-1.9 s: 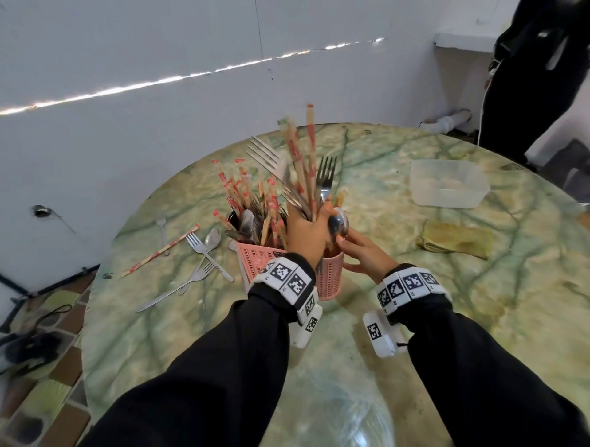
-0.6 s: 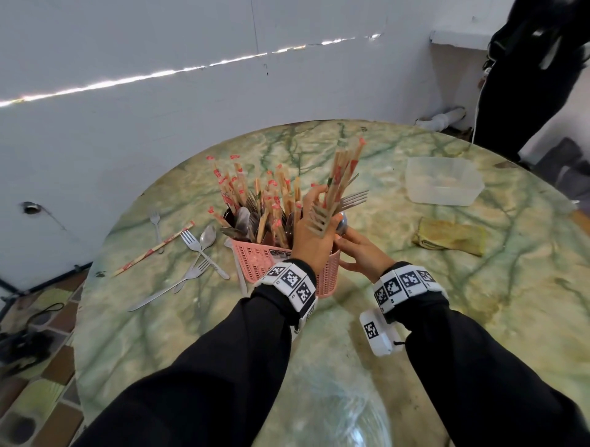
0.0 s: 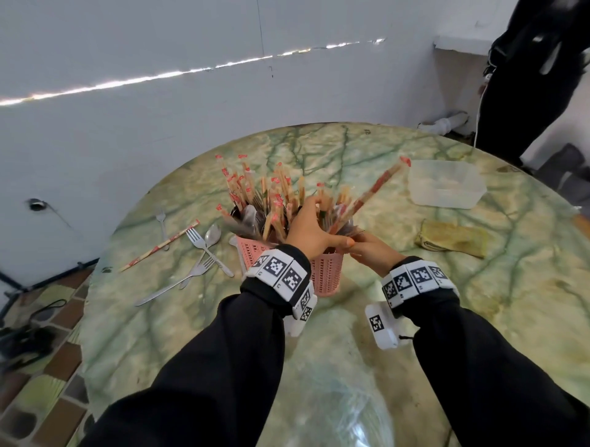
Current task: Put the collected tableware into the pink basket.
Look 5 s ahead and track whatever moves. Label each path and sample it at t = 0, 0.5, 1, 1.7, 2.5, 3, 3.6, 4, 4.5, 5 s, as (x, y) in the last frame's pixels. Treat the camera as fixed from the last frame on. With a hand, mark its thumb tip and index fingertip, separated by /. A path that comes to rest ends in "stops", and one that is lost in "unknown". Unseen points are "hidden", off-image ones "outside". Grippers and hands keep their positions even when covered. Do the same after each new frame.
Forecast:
bunch of forks and wrapped chopsticks: (348, 214) (346, 222) (335, 231) (330, 209) (320, 229) hidden hidden hidden hidden hidden
metal fork: hidden (199, 312) (199, 312) (199, 312) (199, 312) (200, 346) (177, 343) (217, 244) (221, 247) hidden
metal fork: (177, 282) (177, 282) (177, 282) (177, 282) (177, 282) (176, 282) (196, 280) (190, 277) (195, 272) (192, 278)
metal fork: (208, 252) (208, 252) (208, 252) (208, 252) (208, 252) (208, 252) (208, 252) (208, 252) (197, 245) (188, 242)
left hand: (353, 239)/(329, 201) (342, 246)/(330, 205) (315, 248)/(313, 220) (269, 239)/(247, 233) (202, 244)/(194, 217) (151, 302)/(155, 286) (168, 282)/(174, 282) (166, 284)/(172, 284) (178, 268)/(189, 258) (126, 281)/(113, 250)
right hand: (331, 252)/(326, 234) (333, 228)/(344, 196) (343, 245)/(383, 194) (312, 220)/(319, 206) (329, 221)/(397, 192) (212, 359)/(193, 349) (194, 321)/(192, 323) (220, 259)/(234, 251) (199, 253)/(231, 258) (182, 266)/(204, 264)

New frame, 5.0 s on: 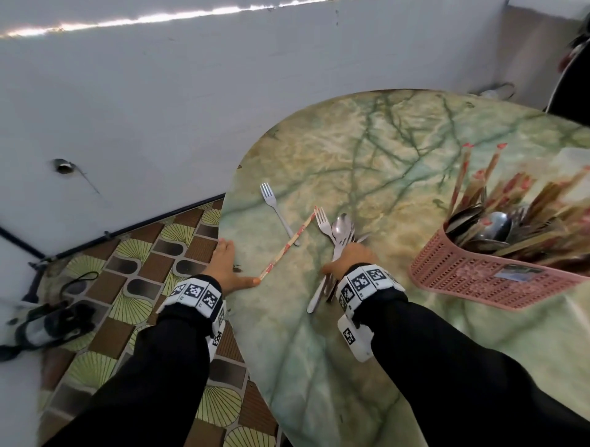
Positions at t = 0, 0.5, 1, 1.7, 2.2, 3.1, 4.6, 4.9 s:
chopsticks in red-printed wrapper: (288, 245) (293, 251) (293, 251) hidden hidden hidden outside outside
bunch of metal forks and spoons: hidden (320, 241) (310, 222) (279, 200) (274, 205) (471, 267) outside outside
left hand: (257, 282)/(226, 241) (269, 306)/(234, 243) (272, 305)/(235, 243) (272, 305)/(237, 242) (270, 305)/(237, 241) (397, 291)/(379, 219) (447, 266)/(425, 225) (446, 265)/(424, 225)
right hand: (325, 266)/(344, 263) (326, 260)/(328, 264) (301, 235)/(311, 238) (281, 213)/(290, 209) (288, 221)/(289, 219) (437, 289)/(467, 300) outside outside

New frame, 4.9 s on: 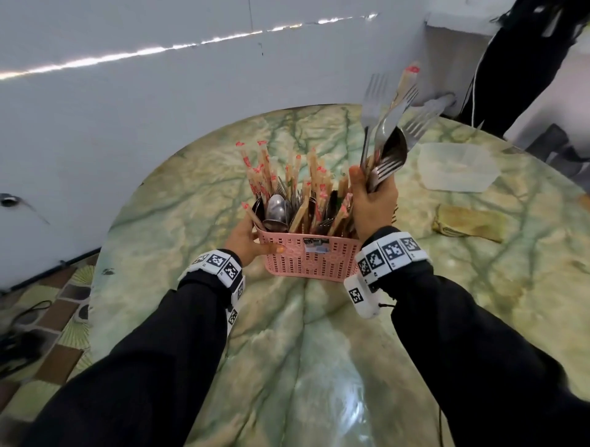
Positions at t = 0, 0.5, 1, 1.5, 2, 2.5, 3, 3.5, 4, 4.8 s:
chopsticks in red-printed wrapper: (396, 111) (335, 160) hidden hidden hidden hidden hidden hidden hidden hidden
bunch of metal forks and spoons: (385, 152) (375, 183) (377, 189) (380, 194) (390, 196) (381, 207) (374, 219) (363, 203) (368, 210) hidden
left hand: (278, 250)/(267, 218) (279, 250)/(268, 216) (278, 251)/(266, 215) (278, 251)/(265, 214) (278, 251)/(265, 218) (278, 251)/(264, 216) (280, 251)/(267, 219) (289, 221)/(281, 192) (289, 226)/(262, 181) (278, 189)/(269, 166)
right hand: (354, 168)/(362, 168) (331, 190)/(352, 167) (341, 206)/(358, 178) (351, 202)/(360, 179) (381, 153)/(382, 155) (365, 221)/(390, 155) (421, 182)/(427, 154) (343, 228)/(355, 195) (362, 242)/(392, 168) (291, 158)/(299, 157)

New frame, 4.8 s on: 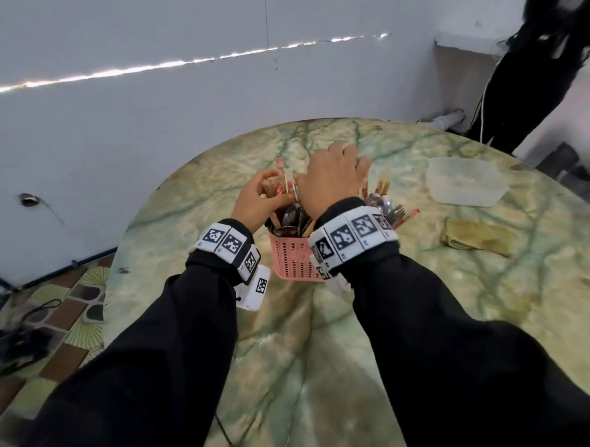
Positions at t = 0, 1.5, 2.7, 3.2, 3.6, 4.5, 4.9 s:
pink perforated basket: (309, 258) (309, 258) (327, 235) (330, 205) stops
left hand: (291, 196)/(284, 174) (302, 236)/(289, 221) (296, 242)/(286, 218) (304, 212)/(294, 192) (305, 212)/(296, 191) (353, 270)/(341, 232) (395, 290)/(372, 250)
right hand: (306, 167)/(313, 166) (349, 230)/(357, 210) (348, 243)/(368, 222) (351, 213)/(370, 197) (351, 213)/(372, 196) (412, 267)/(403, 241) (454, 286)/(438, 253)

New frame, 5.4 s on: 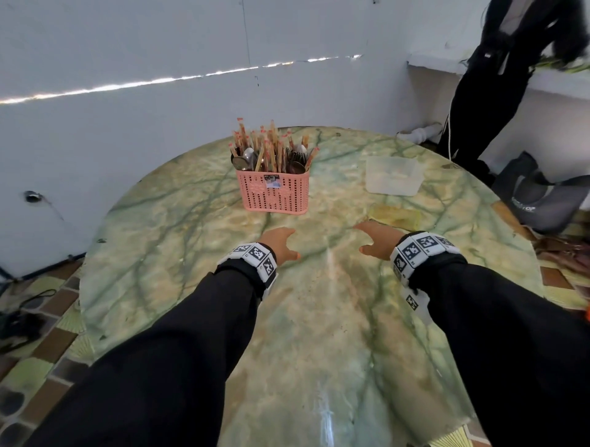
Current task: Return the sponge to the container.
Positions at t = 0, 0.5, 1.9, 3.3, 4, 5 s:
folded yellow sponge cloth: (396, 218) (396, 218) (388, 215) (403, 162) (389, 182) (384, 180)
left hand: (298, 253)/(290, 226) (333, 254)/(319, 230) (395, 240)/(373, 232) (406, 173)/(384, 178) (405, 180)/(378, 184) (404, 180)/(376, 179)
right hand: (359, 245)/(354, 221) (387, 234)/(380, 213) (407, 226)/(379, 217) (408, 166)/(388, 163) (390, 181)/(380, 181) (380, 173)/(370, 173)

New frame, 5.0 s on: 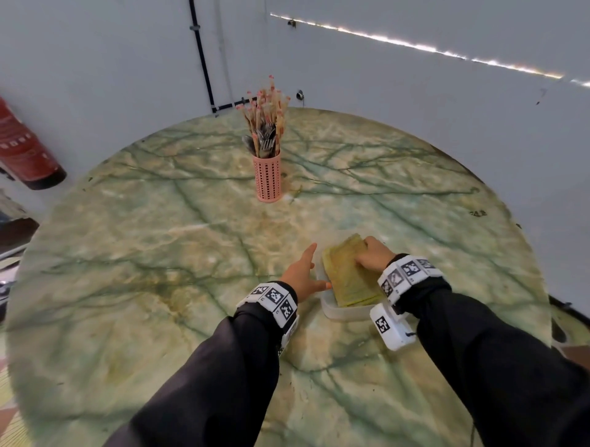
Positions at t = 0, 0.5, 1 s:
right hand: (356, 259)/(358, 251) (350, 266)/(342, 265) (350, 277)/(335, 250)

